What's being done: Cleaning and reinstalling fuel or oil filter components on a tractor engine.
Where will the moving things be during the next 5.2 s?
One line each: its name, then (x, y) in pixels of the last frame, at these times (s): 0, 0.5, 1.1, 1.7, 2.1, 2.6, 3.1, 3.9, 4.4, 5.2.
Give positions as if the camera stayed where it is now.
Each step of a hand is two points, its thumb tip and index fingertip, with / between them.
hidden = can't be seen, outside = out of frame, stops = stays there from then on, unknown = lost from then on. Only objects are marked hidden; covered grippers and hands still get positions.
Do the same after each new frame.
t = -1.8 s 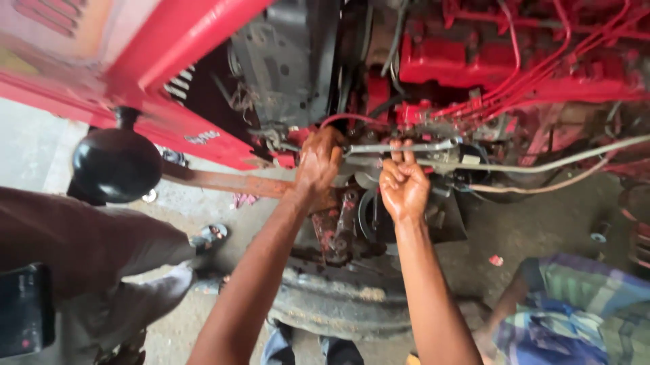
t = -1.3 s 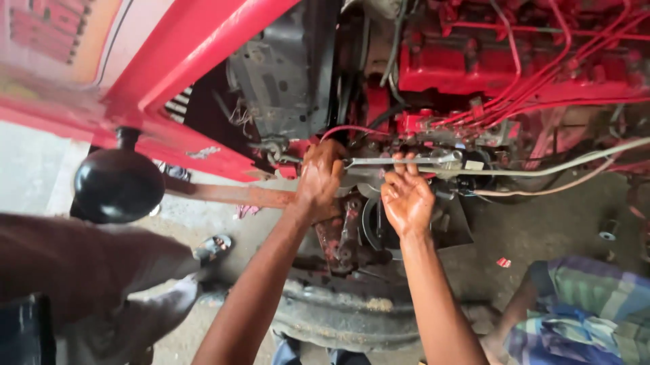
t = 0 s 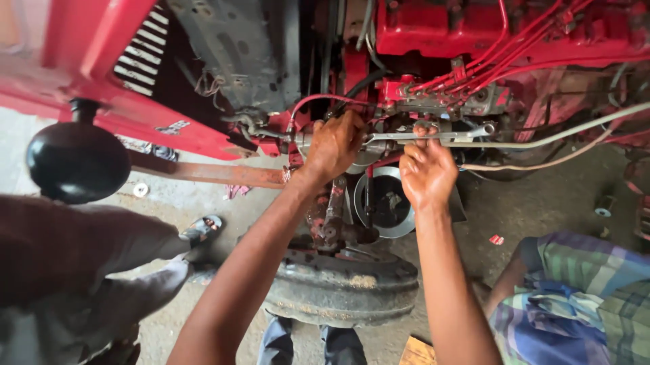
silver ring spanner: (429, 136) (421, 125) (430, 136) (396, 260) (409, 242) (404, 261) outside hidden hidden hidden
left hand: (361, 135)/(359, 127) (361, 137)/(359, 123) (369, 153)/(371, 144) (381, 258)/(379, 255) (381, 251)/(380, 249) (388, 260)/(384, 258) outside outside (615, 101)/(610, 96) (601, 166)/(608, 141)
right hand: (436, 140)/(433, 132) (423, 156)/(426, 128) (454, 133)/(440, 132) (392, 248)/(391, 251) (415, 243)/(419, 248) (422, 271)/(423, 279) (645, 255)/(623, 238) outside unknown

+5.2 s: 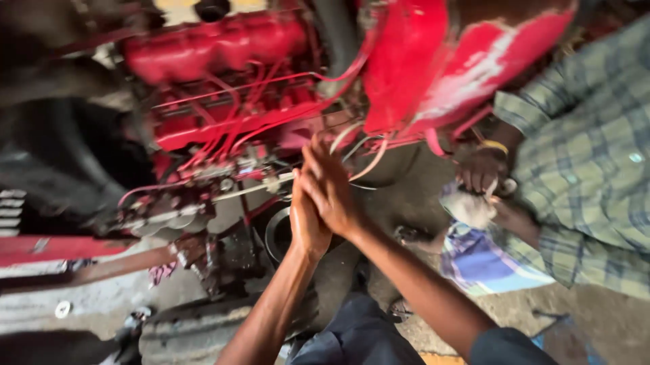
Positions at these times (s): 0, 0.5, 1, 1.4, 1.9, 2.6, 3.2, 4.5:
pink cloth: hidden hidden hidden hidden hidden (342, 262) outside outside
plastic bag of white rags: hidden hidden hidden hidden (399, 184) (270, 268) outside hidden
left hand: (297, 175)/(314, 154) (415, 129)/(434, 139) (440, 144)/(450, 153) (442, 185)/(451, 193) (404, 176)/(394, 165) (250, 252)/(263, 241) outside outside
right hand: (309, 176)/(312, 145) (486, 118)/(488, 111) (474, 114)/(476, 113) (496, 122)/(503, 122) (412, 202)/(413, 177) (326, 233)/(325, 228) outside outside

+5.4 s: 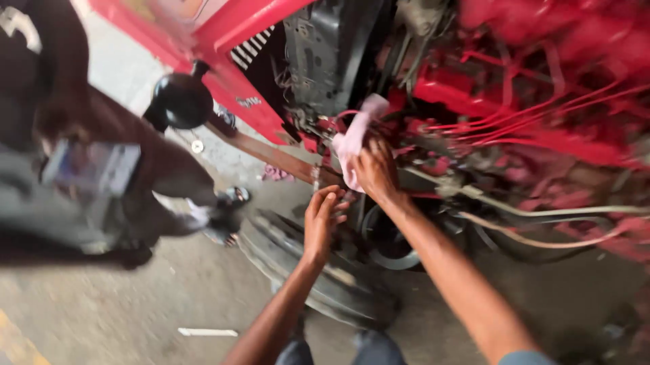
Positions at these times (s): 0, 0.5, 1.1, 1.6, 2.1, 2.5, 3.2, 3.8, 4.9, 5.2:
pink cloth: (355, 140) (342, 154) (340, 147) (415, 182) (377, 172) (410, 187) (405, 195) (406, 189) stops
left hand: (332, 198)/(340, 190) (319, 185)/(326, 184) (317, 187)/(325, 188) (299, 192)/(307, 192) (363, 178)/(372, 176) (413, 180)/(409, 173) (408, 199)/(416, 184) (411, 192)/(414, 178) stops
right hand: (353, 157)/(357, 145) (355, 155)/(357, 143) (332, 157)/(345, 143) (403, 194)/(394, 174) (383, 186)/(391, 166) (435, 191)/(451, 199) (418, 201)/(438, 191) (430, 183)/(440, 190) (427, 182)/(436, 188) (425, 183)/(435, 181)

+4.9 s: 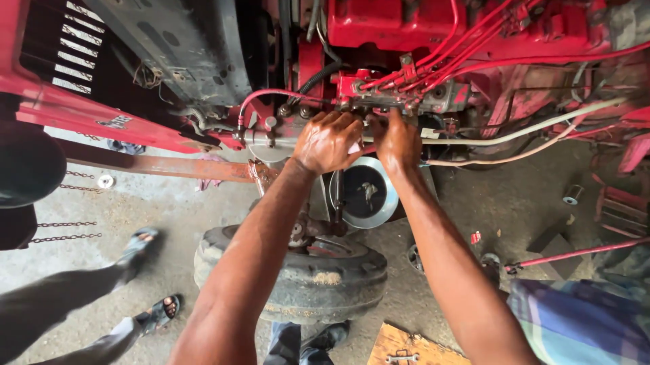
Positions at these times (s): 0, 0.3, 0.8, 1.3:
right hand: (373, 122)/(386, 123) (373, 124)/(383, 117) (367, 118)/(384, 115) (376, 126)/(375, 116)

